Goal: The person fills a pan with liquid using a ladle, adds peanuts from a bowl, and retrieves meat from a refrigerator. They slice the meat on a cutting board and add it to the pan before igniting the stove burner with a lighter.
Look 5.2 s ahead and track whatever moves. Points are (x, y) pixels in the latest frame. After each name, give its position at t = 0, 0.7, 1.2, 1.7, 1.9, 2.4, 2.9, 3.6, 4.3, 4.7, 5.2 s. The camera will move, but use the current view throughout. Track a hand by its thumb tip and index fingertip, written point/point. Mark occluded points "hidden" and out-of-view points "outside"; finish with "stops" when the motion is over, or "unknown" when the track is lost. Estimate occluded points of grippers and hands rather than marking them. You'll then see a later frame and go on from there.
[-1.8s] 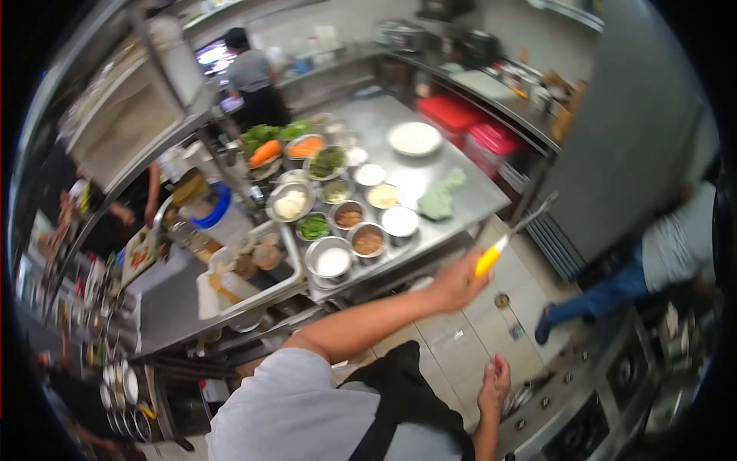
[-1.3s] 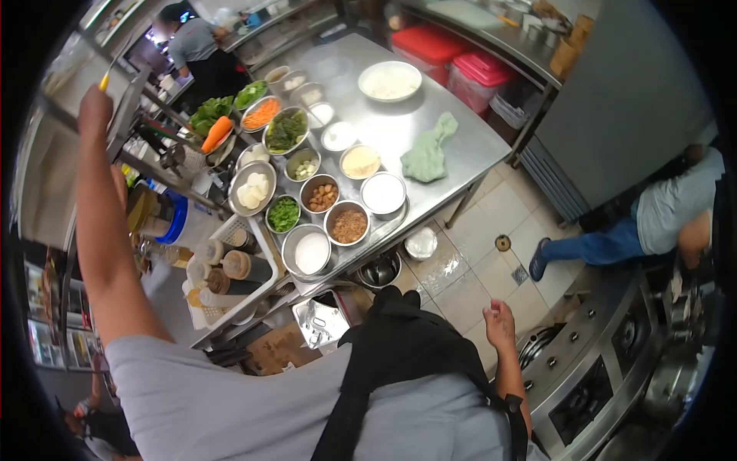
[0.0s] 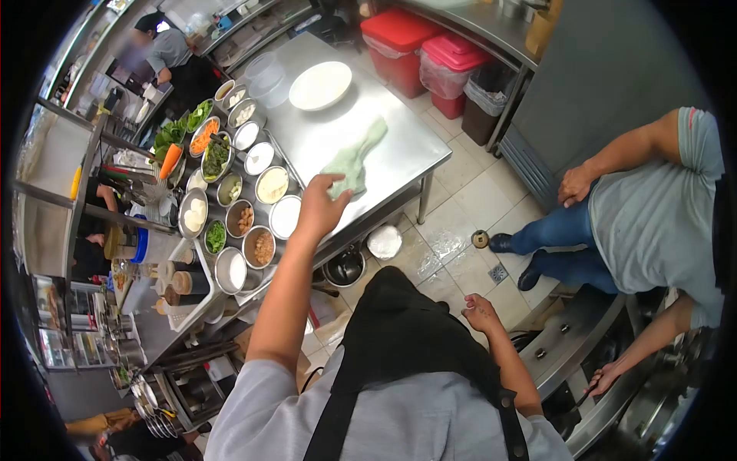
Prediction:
green cloth: (351, 164) (385, 209) (350, 168) stops
gray refrigerator door: (605, 86) (605, 86) (605, 86) (605, 86) (605, 86) hidden (682, 92) (578, 14) outside (597, 21) (640, 50)
left hand: (347, 190)/(339, 171) (376, 170)/(375, 161) (403, 210)/(396, 198) (466, 250)/(458, 252) (485, 242)/(476, 236) (527, 209)/(519, 204) (611, 155)/(612, 153) (679, 112)/(651, 47) (560, 37)/(532, 11) (654, 101)/(658, 85) (645, 203)/(646, 201)
right hand: (465, 308)/(467, 297) (469, 276)/(466, 265) (455, 240)/(444, 228) (554, 222)/(559, 222) (631, 179)/(641, 184) (683, 118)/(689, 128) (681, 140)/(692, 157) (567, 250)/(568, 241) (614, 181)/(616, 178) (576, 197)/(574, 196) (616, 254)/(615, 258)

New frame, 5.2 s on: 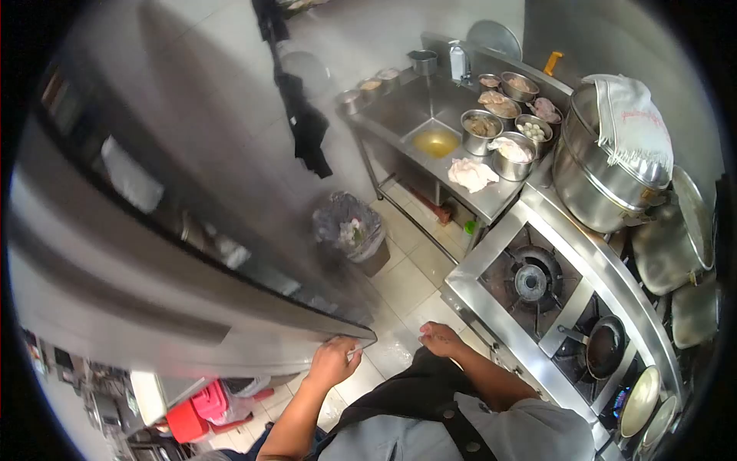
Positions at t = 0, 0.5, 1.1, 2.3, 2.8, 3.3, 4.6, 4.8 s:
small steel bowl of peanuts: (370, 89) (370, 89) (370, 89) (408, 108) (513, 264) (517, 448) (656, 401) (653, 401)
left hand: (357, 349)/(353, 342) (357, 297)/(356, 295) (380, 91)/(384, 96) (401, 102)/(398, 104) (515, 249)/(519, 252) (531, 433)/(529, 434) (659, 395)/(657, 396) (656, 396)/(655, 397)
right hand: (419, 336)/(422, 328) (457, 273)/(458, 269) (446, 223)/(448, 222) (432, 141)/(439, 129) (496, 267)/(526, 256) (514, 443)/(529, 446) (659, 408)/(652, 412) (670, 392)/(662, 399)

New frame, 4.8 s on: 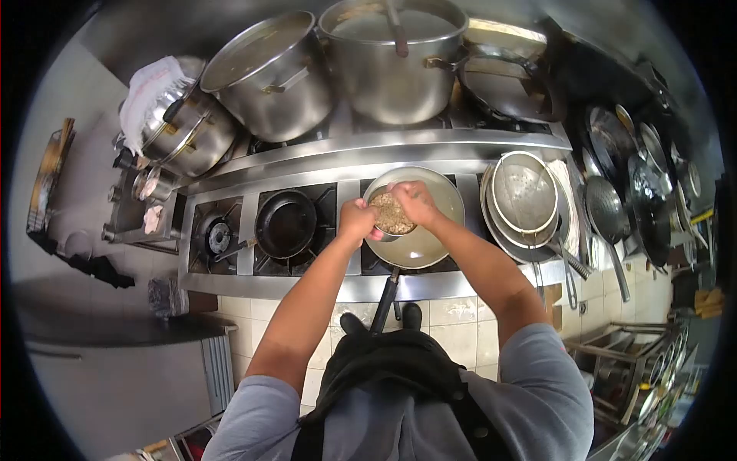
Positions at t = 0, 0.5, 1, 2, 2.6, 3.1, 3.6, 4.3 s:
small steel bowl of peanuts: (390, 211) (378, 219) (388, 220) (392, 224) (388, 215) (373, 224) (309, 255) (174, 345)
left hand: (375, 206)/(375, 209) (360, 218)/(359, 223) (375, 220)/(375, 224) (375, 222)/(374, 227) (374, 211)/(372, 214) (357, 219)/(357, 220) (285, 269)/(285, 270) (178, 356)/(176, 354)
right hand: (391, 183)/(397, 198) (410, 191)/(415, 194) (388, 230)/(397, 211) (382, 259)/(384, 243) (381, 239)/(391, 235) (404, 185)/(408, 192) (410, 203)/(410, 194) (422, 205)/(430, 188)

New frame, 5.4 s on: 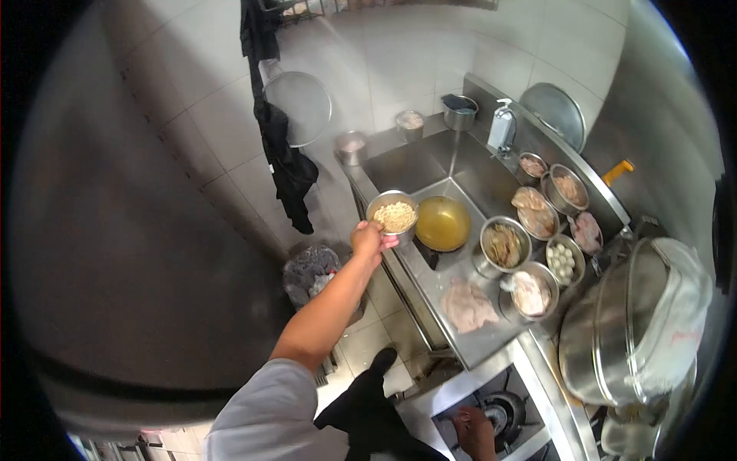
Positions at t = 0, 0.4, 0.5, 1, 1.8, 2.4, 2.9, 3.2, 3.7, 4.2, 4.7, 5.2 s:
small steel bowl of peanuts: (393, 216) (393, 143) (390, 139) (383, 133) stops
left hand: (379, 221)/(378, 221) (389, 146)/(387, 146) (387, 142)/(385, 141) (379, 133)/(381, 134) (357, 146)/(353, 139) (352, 139)/(346, 136) (354, 129)/(352, 134) (354, 125)/(353, 132) (356, 146)/(351, 143) (354, 147)/(348, 143) (350, 139)/(349, 144) (348, 138)/(348, 141)
right hand: (454, 419)/(463, 409) (467, 355)/(470, 353) (472, 341)/(476, 337) (464, 312)/(470, 311) (444, 313)/(451, 305) (436, 306)/(444, 299) (436, 310)/(444, 300) (436, 305)/(444, 296) (441, 309)/(448, 298) (440, 320)/(444, 313) (437, 308)/(440, 301) (443, 305)/(447, 301)

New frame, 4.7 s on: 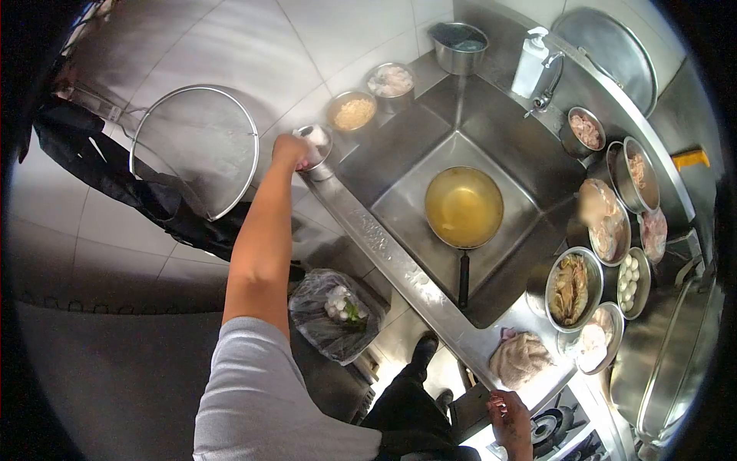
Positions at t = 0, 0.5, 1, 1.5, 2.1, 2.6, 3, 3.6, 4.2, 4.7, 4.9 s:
pale piece of raw meat: (312, 141) (309, 142) (307, 142) (304, 139) (301, 142) (317, 139) (321, 139) (323, 140) (301, 134) (294, 124) (292, 115)
left hand: (305, 142)/(305, 151) (301, 145)/(302, 149) (302, 145)/(302, 147) (303, 136)/(304, 143) (298, 134)/(295, 135) (322, 146)/(311, 142) (322, 144)/(312, 144) (316, 143)/(313, 143) (310, 133)/(300, 129) (302, 122)/(291, 119) (298, 117)/(286, 114)

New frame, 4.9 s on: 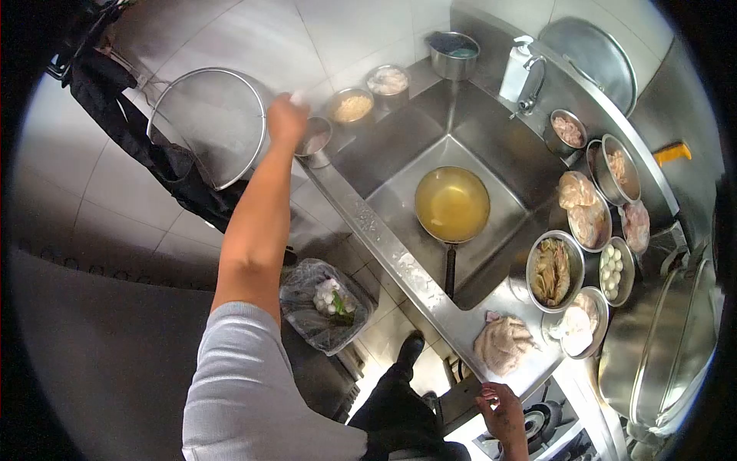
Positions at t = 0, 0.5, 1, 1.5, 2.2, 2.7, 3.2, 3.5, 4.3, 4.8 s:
pale piece of raw meat: (299, 100) (373, 174) (457, 431) outside outside outside outside outside outside outside
left hand: (304, 105)/(293, 102) (383, 170)/(385, 164) (456, 427)/(462, 423) outside outside outside outside outside outside outside
right hand: (479, 399)/(486, 385) (468, 382)/(479, 363) (456, 434)/(458, 418) outside outside outside outside outside outside outside

